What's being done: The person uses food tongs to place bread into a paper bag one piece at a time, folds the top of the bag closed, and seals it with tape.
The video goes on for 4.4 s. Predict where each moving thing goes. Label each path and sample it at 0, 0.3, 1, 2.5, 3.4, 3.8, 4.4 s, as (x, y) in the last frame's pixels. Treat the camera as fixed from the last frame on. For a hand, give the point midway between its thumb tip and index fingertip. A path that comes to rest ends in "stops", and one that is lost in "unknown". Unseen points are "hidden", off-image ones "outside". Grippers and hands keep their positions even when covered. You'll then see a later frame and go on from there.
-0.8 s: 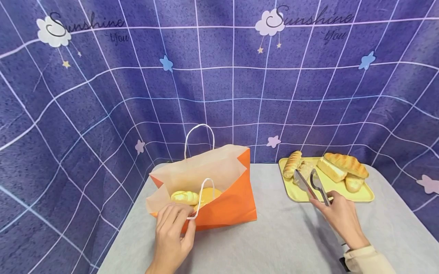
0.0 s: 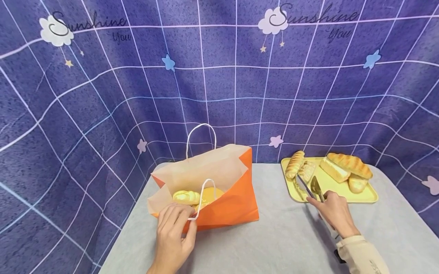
metal food tongs: (313, 192) (314, 192) (314, 190) (322, 197) (310, 198) (309, 194) (288, 188)
braided pale bread: (307, 171) (307, 171) (308, 172) (304, 168) (286, 168) (285, 163) (263, 157)
right hand: (311, 201) (311, 201) (312, 203) (323, 206) (313, 210) (311, 205) (293, 198)

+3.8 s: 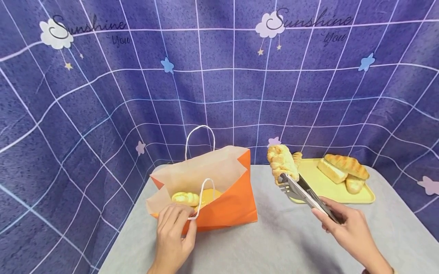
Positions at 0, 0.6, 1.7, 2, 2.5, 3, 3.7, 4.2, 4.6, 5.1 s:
metal food tongs: (307, 195) (286, 189) (261, 179) (257, 179) (253, 179) (250, 178) (248, 178) (249, 177) (250, 177) (258, 174)
braided pale bread: (283, 164) (261, 157) (232, 151) (228, 151) (225, 153) (222, 153) (216, 154) (208, 185) stops
right hand: (309, 206) (291, 198) (265, 189) (260, 187) (257, 187) (254, 187) (251, 187) (253, 188) (256, 188) (262, 185)

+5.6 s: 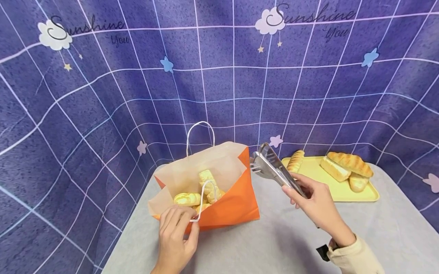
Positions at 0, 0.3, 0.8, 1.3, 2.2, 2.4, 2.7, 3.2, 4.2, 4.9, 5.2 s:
metal food tongs: (279, 171) (294, 170) (309, 179) (311, 183) (300, 183) (299, 182) (300, 182) (300, 184) (308, 187) stops
right hand: (280, 181) (294, 180) (307, 188) (307, 191) (296, 190) (296, 190) (297, 192) (297, 193) (304, 194) (307, 198) (309, 198)

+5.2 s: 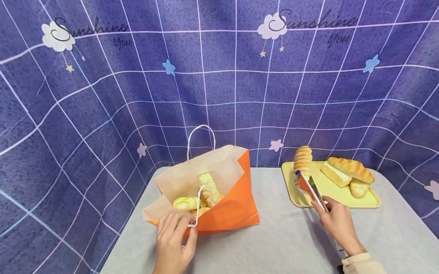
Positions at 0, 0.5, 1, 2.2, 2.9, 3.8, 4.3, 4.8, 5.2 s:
metal food tongs: (312, 193) (304, 184) (294, 181) (261, 190) (248, 193) (244, 194) (247, 192) (253, 193) (269, 192)
ridged spiral bread roll: (303, 161) (293, 148) (279, 139) (235, 145) (221, 151) (212, 156) (194, 205) stops
right hand: (310, 202) (302, 194) (292, 192) (261, 200) (250, 202) (246, 204) (248, 204) (254, 204) (269, 204)

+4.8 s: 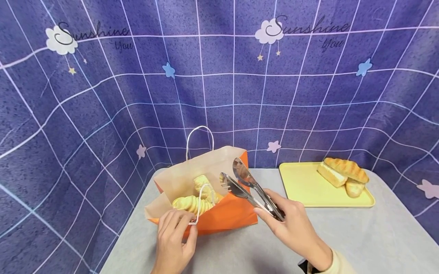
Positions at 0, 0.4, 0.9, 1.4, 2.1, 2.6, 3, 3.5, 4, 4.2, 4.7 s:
metal food tongs: (251, 191) (267, 191) (296, 195) (330, 200) (364, 194) (374, 187) (375, 187) (374, 186) (371, 189) stops
left hand: (190, 222) (191, 220) (192, 217) stops
right hand: (253, 202) (267, 202) (296, 206) (329, 213) (364, 202) (375, 195) (375, 192) (375, 190) (373, 194) stops

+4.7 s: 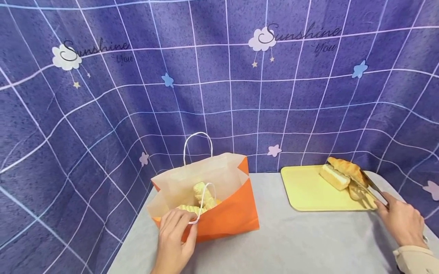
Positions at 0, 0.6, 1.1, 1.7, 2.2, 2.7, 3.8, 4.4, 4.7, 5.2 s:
metal food tongs: (371, 192) (364, 190) (345, 187) (330, 187) (322, 185) (307, 185) (264, 180) (253, 182) (252, 182) (257, 182)
long golden croissant: (348, 170) (336, 165) (314, 162) (293, 161) (278, 158) (261, 157) (214, 160) (205, 167) (216, 187) (216, 187)
right hand: (374, 199) (365, 197) (346, 194) (330, 194) (322, 192) (308, 192) (268, 187) (255, 189) (254, 190) (258, 190)

